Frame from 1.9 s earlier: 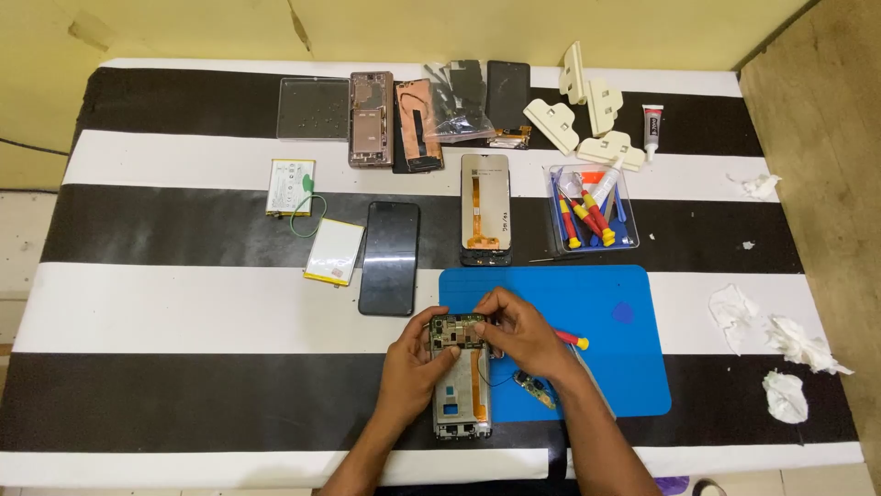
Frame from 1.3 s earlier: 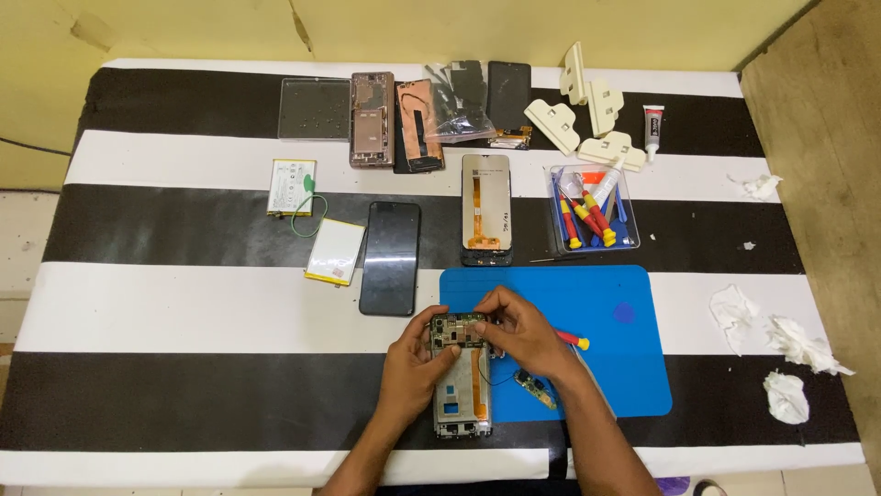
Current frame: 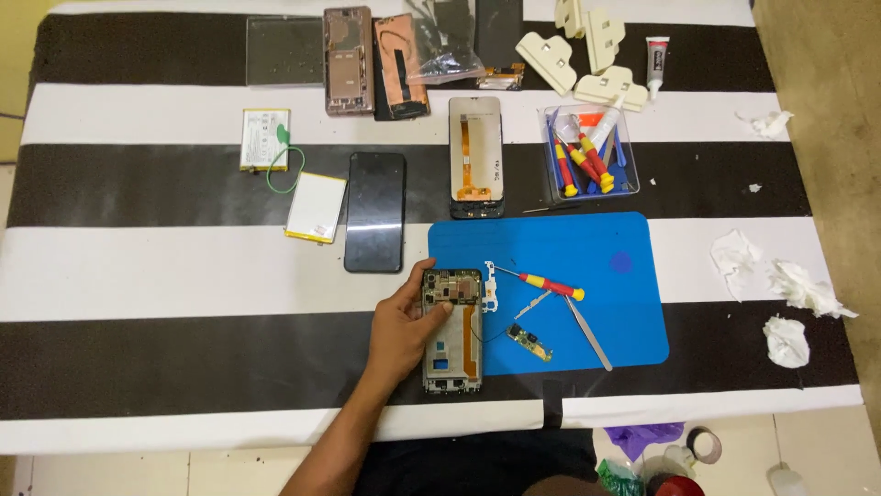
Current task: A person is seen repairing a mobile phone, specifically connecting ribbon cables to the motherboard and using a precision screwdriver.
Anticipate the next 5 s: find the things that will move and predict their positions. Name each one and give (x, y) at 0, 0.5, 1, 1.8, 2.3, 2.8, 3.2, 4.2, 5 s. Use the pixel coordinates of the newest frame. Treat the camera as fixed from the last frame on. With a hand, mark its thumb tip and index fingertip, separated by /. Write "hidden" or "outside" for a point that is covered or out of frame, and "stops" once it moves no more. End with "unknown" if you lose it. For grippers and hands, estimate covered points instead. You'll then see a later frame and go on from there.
left hand: (456, 302)/(442, 252) (451, 301)/(439, 259) (451, 301)/(439, 260) (454, 308)/(445, 262) (452, 307)/(443, 265) (449, 305)/(435, 271) (445, 303)/(425, 277) stops

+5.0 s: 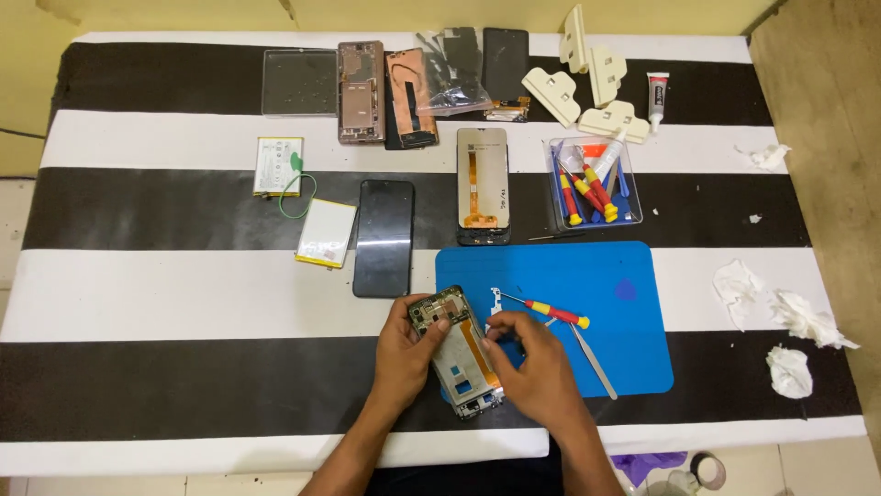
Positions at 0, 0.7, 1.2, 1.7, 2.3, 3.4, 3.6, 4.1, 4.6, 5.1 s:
right hand: (485, 344)/(488, 325) (489, 339)/(490, 331) (487, 338)/(480, 325) (481, 340)/(475, 320) (482, 336)/(477, 318) (488, 355)/(479, 330) (491, 359)/(481, 335) (495, 371)/(488, 347) (502, 381)/(495, 357) (500, 378)/(496, 359)

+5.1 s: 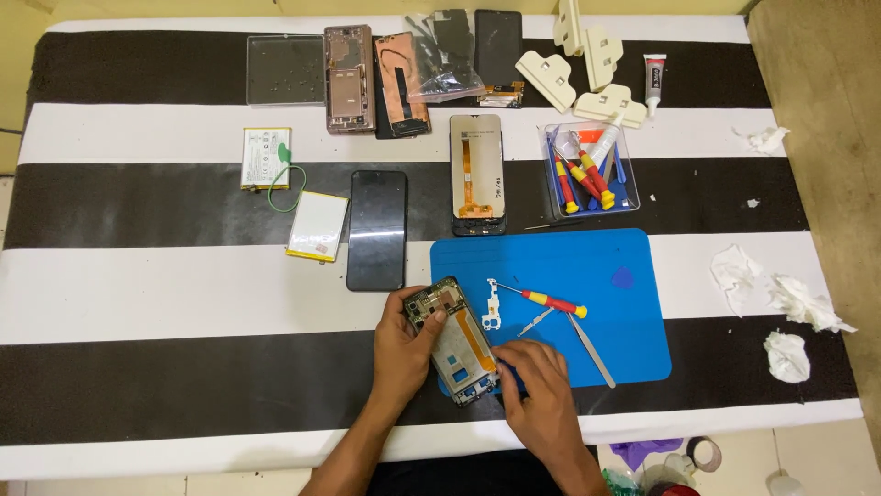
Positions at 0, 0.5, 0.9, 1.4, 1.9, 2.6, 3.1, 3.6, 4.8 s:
small circuit board with antenna wire: hidden hidden hidden (505, 397) (503, 405) (505, 392) (509, 394) (498, 382) (489, 368)
left hand: (442, 313)/(429, 293) (442, 312)/(429, 293) (441, 312)/(429, 293) (440, 311)/(428, 292) (439, 311)/(427, 293) (439, 312)/(427, 293) (439, 312)/(425, 294) (434, 309)/(420, 295) (418, 305)/(403, 296)
right hand: (499, 370)/(494, 351) (500, 370)/(495, 354) (500, 378)/(496, 353) (503, 375)/(500, 349) (498, 364)/(500, 350) (513, 354)/(508, 345) (508, 356)/(508, 347) (509, 354)/(509, 343) (505, 368)/(506, 337)

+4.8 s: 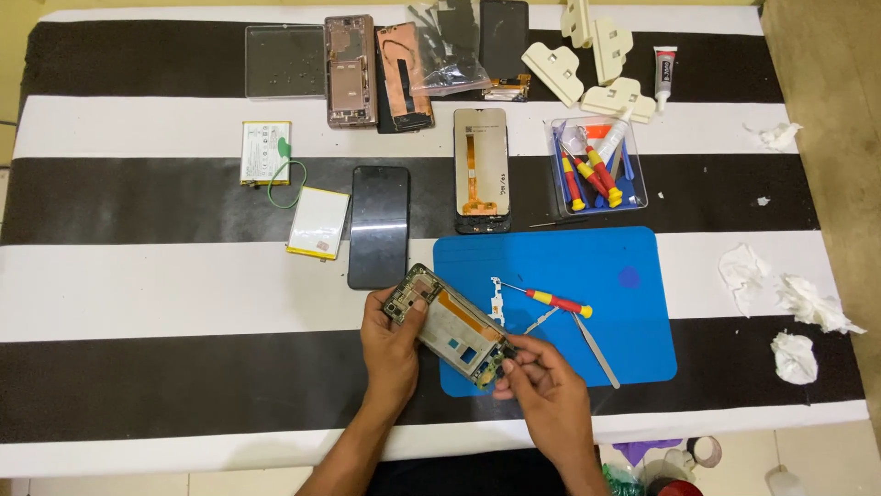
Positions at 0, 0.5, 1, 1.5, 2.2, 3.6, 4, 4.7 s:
small circuit board with antenna wire: (490, 368) (489, 361) (489, 360) (487, 361) (486, 365) (475, 384) stops
right hand: (506, 369)/(507, 337) (499, 355)/(510, 330) (511, 356)/(509, 325) (498, 358)/(499, 322) (497, 355)/(495, 325) (474, 322)/(480, 318) (478, 323)/(482, 319) (481, 324)/(469, 307)

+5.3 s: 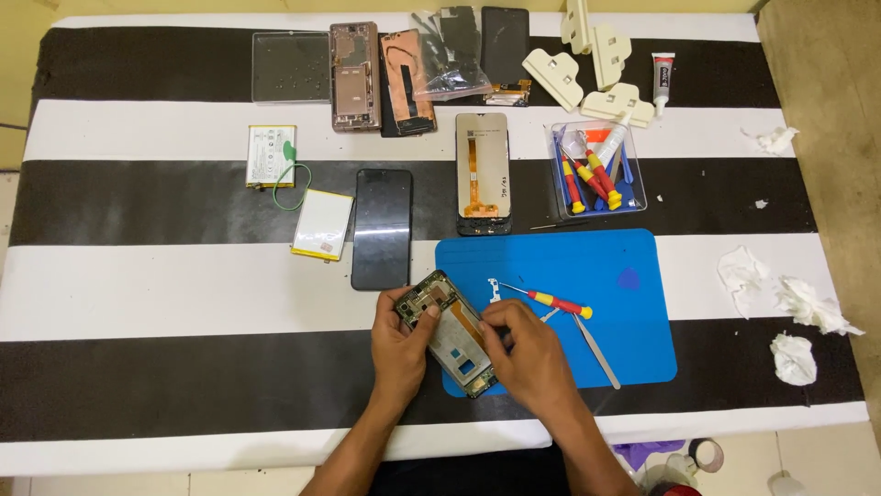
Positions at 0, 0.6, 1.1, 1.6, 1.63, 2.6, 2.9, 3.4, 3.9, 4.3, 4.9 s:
open phone frame with motherboard: (452, 335) (455, 338) (454, 336) (456, 336) (456, 336) (463, 355) (463, 356) (460, 355) (459, 348) (461, 342) (460, 350)
small circuit board with antenna wire: (480, 382) (486, 385) (486, 383) (486, 382) (486, 382) (475, 407) (469, 409) (460, 409) (452, 403) (450, 397) (457, 408)
left hand: (433, 308)/(419, 294) (436, 308)/(422, 292) (434, 305)/(419, 290) (436, 308)/(423, 291) (437, 308)/(423, 291) (456, 322)/(446, 295) (461, 322)/(434, 278) (461, 317)/(442, 278) (452, 311)/(444, 274) (444, 310)/(444, 278) (448, 310)/(454, 289)
right hand: (480, 329)/(484, 324) (486, 328)/(479, 317) (495, 342)/(479, 322) (497, 336)/(481, 318) (496, 336)/(481, 318) (465, 314)/(463, 312) (465, 311)/(471, 320) (461, 307)/(467, 316) (462, 298)/(464, 305) (473, 295)/(468, 298) (467, 301)/(464, 304)

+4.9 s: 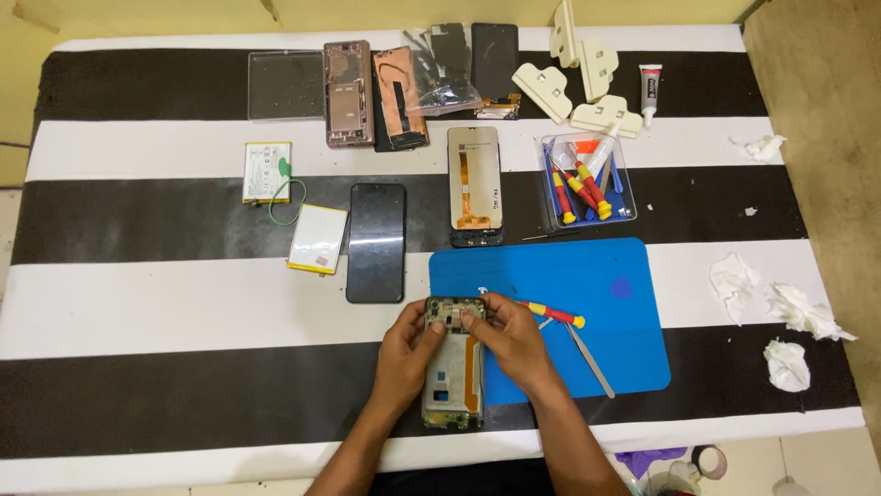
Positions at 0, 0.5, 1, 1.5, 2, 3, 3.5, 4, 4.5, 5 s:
open phone frame with motherboard: (454, 362) (456, 358) (456, 351) (455, 350) stops
small circuit board with antenna wire: (452, 420) (470, 411) (473, 403) (471, 402) (471, 401) (470, 403) (470, 402) (471, 399) stops
black display panel with orange flex cable: (496, 69) (496, 69) (493, 66) (495, 63) (519, 40) (516, 308) (516, 324) (514, 313) (506, 307) (527, 317)
cream plastic clamp: (542, 91) (542, 91) (542, 91) (538, 67) (550, 82) stops
left hand: (441, 323)/(447, 302) (433, 321)/(433, 322) (430, 316)/(431, 315) stops
right hand: (460, 313)/(457, 316) (476, 282)/(485, 253) (520, 120)/(515, 89) (523, 102)/(528, 98) (561, 49)/(570, 40) (545, 300)/(549, 260) (537, 299)/(527, 279) (540, 285)/(531, 282) (537, 280)/(532, 281) (572, 298)/(570, 294)

